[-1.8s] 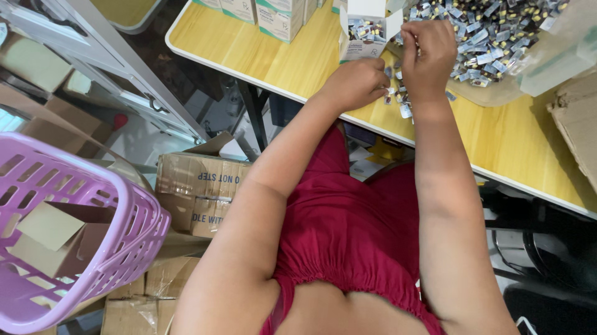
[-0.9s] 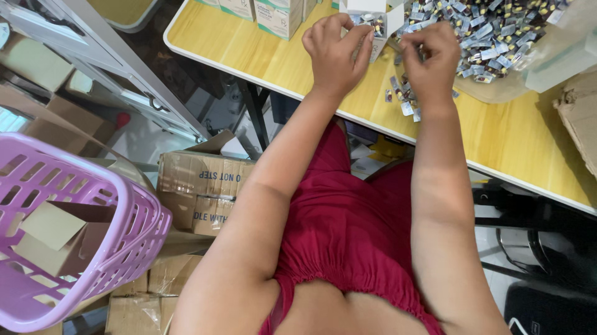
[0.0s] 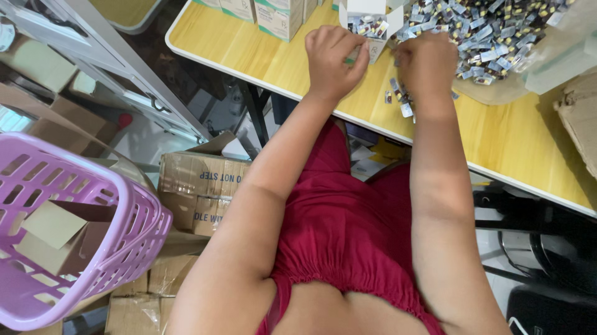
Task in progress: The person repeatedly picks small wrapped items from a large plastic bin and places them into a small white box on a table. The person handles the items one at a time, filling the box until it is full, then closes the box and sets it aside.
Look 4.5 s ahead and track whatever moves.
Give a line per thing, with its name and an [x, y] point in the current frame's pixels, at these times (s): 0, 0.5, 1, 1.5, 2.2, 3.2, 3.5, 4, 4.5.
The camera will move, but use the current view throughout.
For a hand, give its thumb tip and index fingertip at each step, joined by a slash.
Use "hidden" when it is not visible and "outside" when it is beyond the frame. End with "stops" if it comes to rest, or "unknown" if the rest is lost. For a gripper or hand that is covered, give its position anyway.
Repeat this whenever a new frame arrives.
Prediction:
small white and green medicine box: [369, 32] [369, 32] [369, 32] [369, 32] [376, 33] [364, 54] [361, 54] stops
left hand: [367, 47]/[364, 42] [384, 69]/[383, 64] [392, 105]/[389, 93] [395, 101]/[390, 89] [370, 31]/[338, 5] [350, 61]/[355, 44] [348, 57]/[352, 32] [351, 62]/[352, 19] [353, 45]/[361, 37]
right hand: [400, 54]/[400, 47] [425, 39]/[425, 32] [401, 83]/[404, 80] [405, 9]/[422, 12] [406, 39]/[403, 21] [373, 56]/[378, 46] [369, 58]/[400, 29] [369, 56]/[371, 44] [369, 58]/[370, 50]

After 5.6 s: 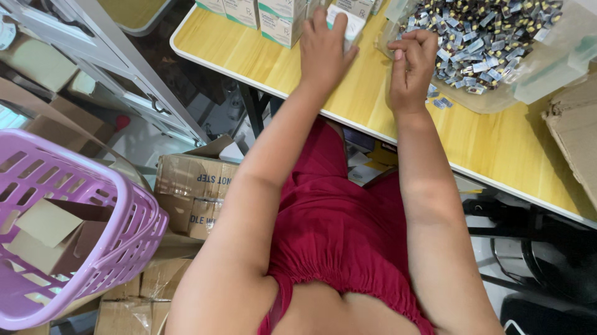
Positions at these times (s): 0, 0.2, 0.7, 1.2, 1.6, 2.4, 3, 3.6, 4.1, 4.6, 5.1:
small white and green medicine box: [345, 26] [353, 13] [333, 18] [343, 16] [337, 20] [341, 11] [348, 8] stops
left hand: [355, 52]/[343, 22] [360, 36]/[349, 2] [365, 23]/outside [372, 34]/[387, 10] [352, 32]/[376, 1] [338, 41]/[331, 28] outside outside outside [345, 38]/[344, 40] [399, 90]/[408, 78]
right hand: [397, 50]/[392, 48] [395, 50]/[391, 49] [393, 49]/[389, 53] [394, 50]/[389, 54] [387, 52]/[383, 57] [389, 54]/[387, 61] [394, 54]/[391, 59] [393, 58]/[392, 60] [396, 60]/[398, 62] [409, 61]/[407, 66] [487, 74]/[491, 72]

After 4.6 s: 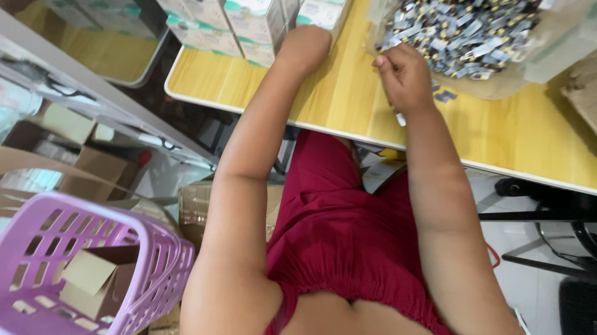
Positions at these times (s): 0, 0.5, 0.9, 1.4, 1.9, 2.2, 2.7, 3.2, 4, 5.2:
small white and green medicine box: hidden hidden outside outside [376, 49] [352, 58] [355, 66] [370, 74] [363, 61] [359, 54]
left hand: [318, 46]/[318, 47] [376, 91]/[383, 77] [415, 67]/[420, 64] [412, 71]/[418, 60] [372, 75]/[370, 15] [346, 77]/[342, 15] [345, 80]/[350, 34] [357, 95]/[372, 61] [362, 89]/[343, 53] [355, 79]/[347, 31]
right hand: [380, 60]/[380, 65] [462, 60]/[465, 58] outside outside [376, 97]/[386, 80] [375, 74]/[377, 51] [378, 43]/[379, 39] [392, 21]/[398, 16] [390, 39]/[390, 22] [387, 44]/[383, 29]

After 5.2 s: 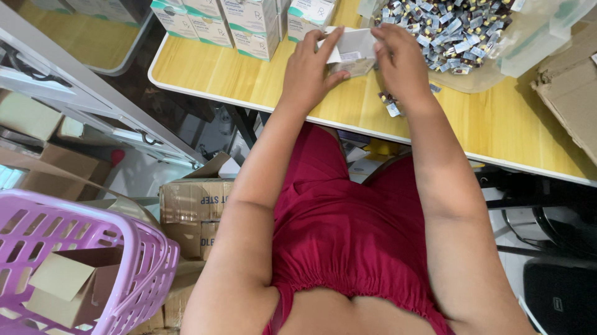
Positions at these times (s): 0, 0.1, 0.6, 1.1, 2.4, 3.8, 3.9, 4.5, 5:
left hand: [346, 78]/[339, 30] [345, 74]/[334, 24] [350, 76]/[328, 18] [370, 102]/[376, 91] [357, 69]/[353, 53] [366, 99]/[370, 99] [364, 100]/[369, 100] [352, 68]/[351, 65] [366, 97]/[378, 87]
right hand: [378, 43]/[374, 28] [371, 48]/[371, 28] [420, 72]/[420, 56] [383, 100]/[381, 81] [388, 56]/[389, 46] [394, 57]/[395, 53] [403, 50]/[407, 50] [386, 60]/[383, 60] [398, 56]/[393, 49]

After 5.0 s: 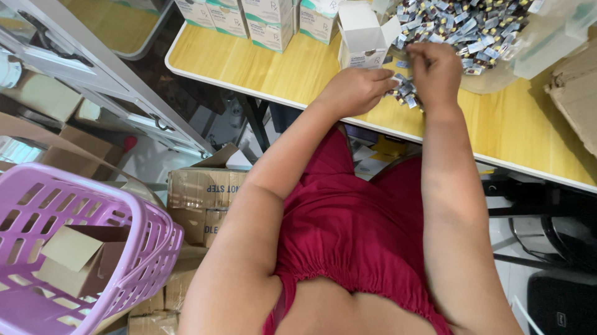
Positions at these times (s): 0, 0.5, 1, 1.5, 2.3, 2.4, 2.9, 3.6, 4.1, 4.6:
small foil-wrapped capsule: hidden hidden hidden hidden hidden hidden hidden [401, 79] [380, 42] hidden
left hand: [382, 93]/[394, 84] [383, 101]/[384, 95] [385, 96]/[388, 88] [383, 98]/[386, 97] [372, 43]/[375, 31] [366, 45]/[368, 36] [390, 98]/[384, 87] [390, 102]/[393, 100] [376, 52]/[381, 45] [399, 94]/[402, 74]
right hand: [416, 54]/[412, 46] [388, 78]/[384, 66] [395, 65]/[395, 61] [397, 35]/[400, 34] [382, 82]/[385, 75] [384, 80]/[388, 73] [413, 38]/[415, 23] [401, 90]/[403, 72] [403, 77]/[410, 72] [408, 67]/[415, 62]

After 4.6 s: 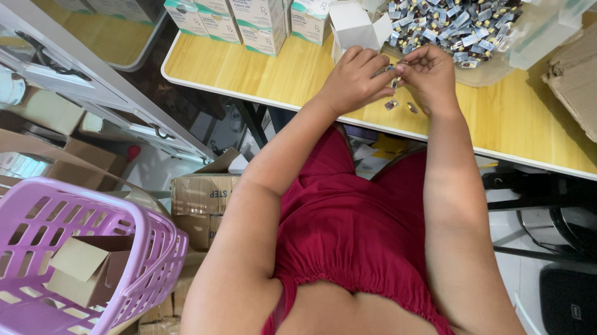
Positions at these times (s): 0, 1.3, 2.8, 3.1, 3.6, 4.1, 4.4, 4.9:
left hand: [391, 92]/[393, 72] [364, 54]/[362, 50] [376, 88]/[378, 90] [377, 73]/[376, 71] [368, 56]/[367, 54] [384, 101]/[382, 100] [380, 75]/[381, 72] [377, 56]/[378, 48]
right hand: [399, 64]/[407, 59] [391, 40]/[395, 38] [393, 81]/[389, 73] [390, 81]/[389, 70] [391, 76]/[391, 68] [397, 39]/[400, 33] [395, 29]/[394, 15] [396, 57]/[402, 31]

